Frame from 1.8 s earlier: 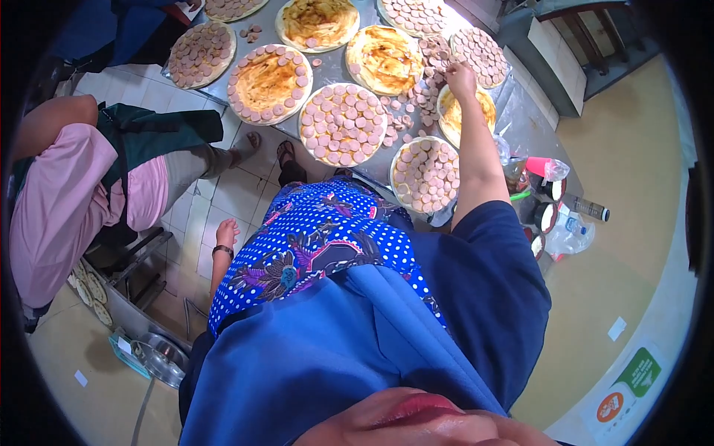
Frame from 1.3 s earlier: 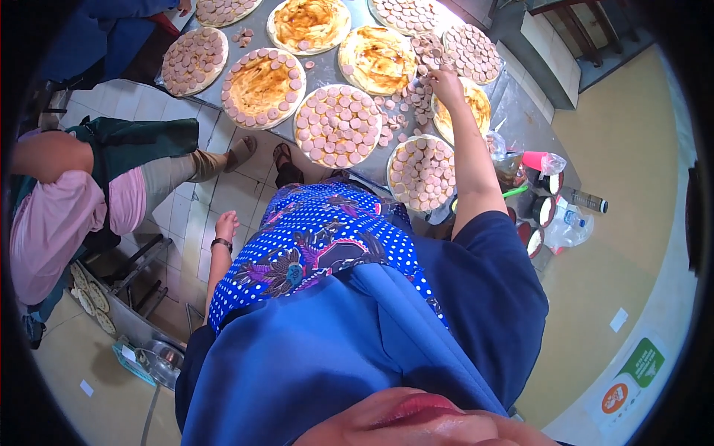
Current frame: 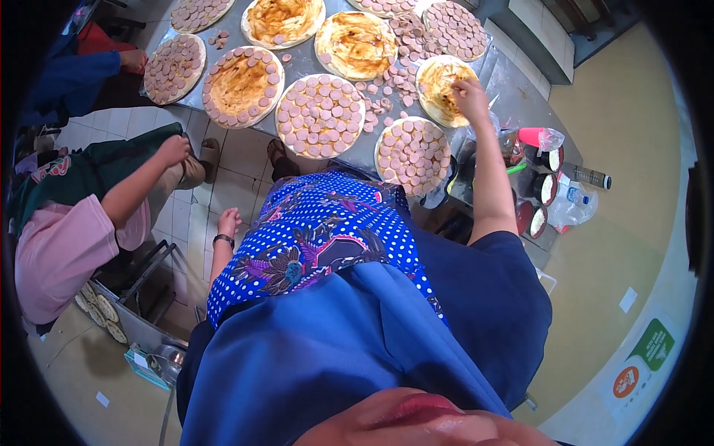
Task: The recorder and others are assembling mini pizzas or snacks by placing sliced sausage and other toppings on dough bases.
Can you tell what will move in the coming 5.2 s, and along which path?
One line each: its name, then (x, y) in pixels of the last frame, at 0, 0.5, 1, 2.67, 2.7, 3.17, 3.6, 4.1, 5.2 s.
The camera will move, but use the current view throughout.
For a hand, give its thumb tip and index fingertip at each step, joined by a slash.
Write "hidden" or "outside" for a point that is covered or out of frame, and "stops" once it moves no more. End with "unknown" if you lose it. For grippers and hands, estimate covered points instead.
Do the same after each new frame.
pink sausage slice: hidden hidden hidden hidden hidden hidden hidden (363, 91) (259, 57)
left hand: (236, 208)/(237, 208) (236, 210)/(236, 211) (235, 208)/(236, 208) (237, 206)/(237, 207) (237, 206)/(238, 207) (237, 209)/(237, 209) (236, 211)/(237, 211) (235, 211)/(236, 212) (210, 216)/(212, 218)
right hand: (456, 90)/(455, 87) (426, 83)/(425, 80) (499, 122)/(498, 119) (483, 109)/(485, 105) (491, 113)/(493, 109) (436, 104)/(432, 101) (405, 102)/(405, 96) (371, 92)/(369, 89) (272, 62)/(270, 58)

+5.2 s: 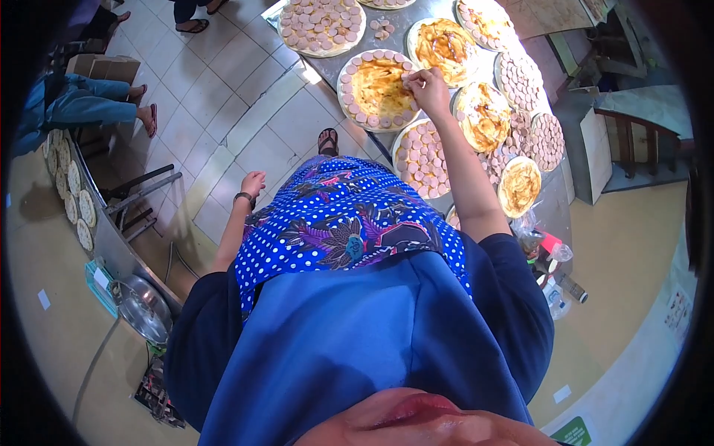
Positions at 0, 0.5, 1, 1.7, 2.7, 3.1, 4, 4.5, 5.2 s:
pink sausage slice: (406, 76) (411, 91) (411, 91) hidden hidden hidden hidden hidden hidden
pink sausage slice: hidden hidden (522, 132) (403, 90) (400, 94) (400, 94) hidden hidden hidden
small bunch of sausage slices: hidden hidden hidden hidden hidden (519, 119) (411, 102) (406, 103) (398, 105)
left hand: (265, 172)/(263, 174) (259, 145)/(258, 146) (261, 183)/(259, 184) (281, 191)/(279, 193) (278, 197)/(275, 198) (271, 201)/(268, 202) (279, 203)/(278, 205) stops
right hand: (412, 86)/(412, 81) (478, 105)/(479, 100) (522, 136)/(524, 133) (410, 100)/(410, 94) (524, 123)/(525, 120) (520, 128)/(522, 122) (418, 108)/(414, 103) (408, 108)/(409, 106) (404, 105)/(405, 100)

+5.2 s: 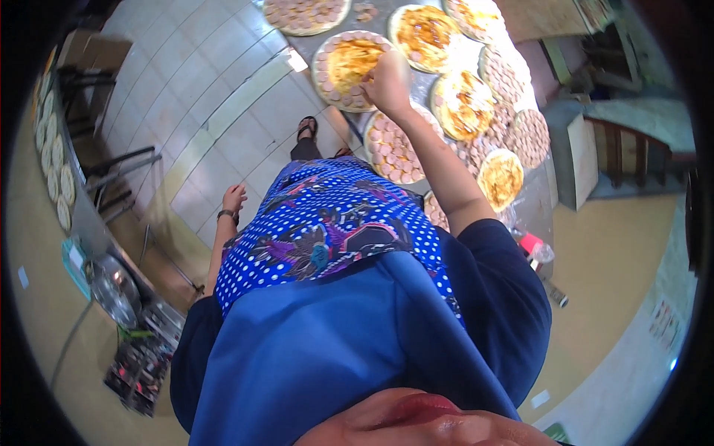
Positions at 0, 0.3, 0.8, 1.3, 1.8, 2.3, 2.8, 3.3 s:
small bunch of sausage slices: hidden (494, 122) (483, 123) (368, 85) (356, 88) stops
pink sausage slice: hidden hidden hidden hidden hidden hidden (490, 128) (446, 85)
left hand: (243, 184)/(243, 185) (240, 177)/(240, 178) (241, 169)/(240, 169) (239, 184)/(239, 186) (241, 186)/(241, 188) (239, 181)/(239, 182) (241, 172)/(240, 174) (242, 185)/(241, 187)
right hand: (367, 85)/(369, 79) (495, 124)/(497, 124) (482, 124)/(485, 122) (374, 85)/(374, 83) (363, 85)/(362, 81) (438, 78)/(440, 75) (491, 129)/(496, 132) (448, 86)/(449, 85)

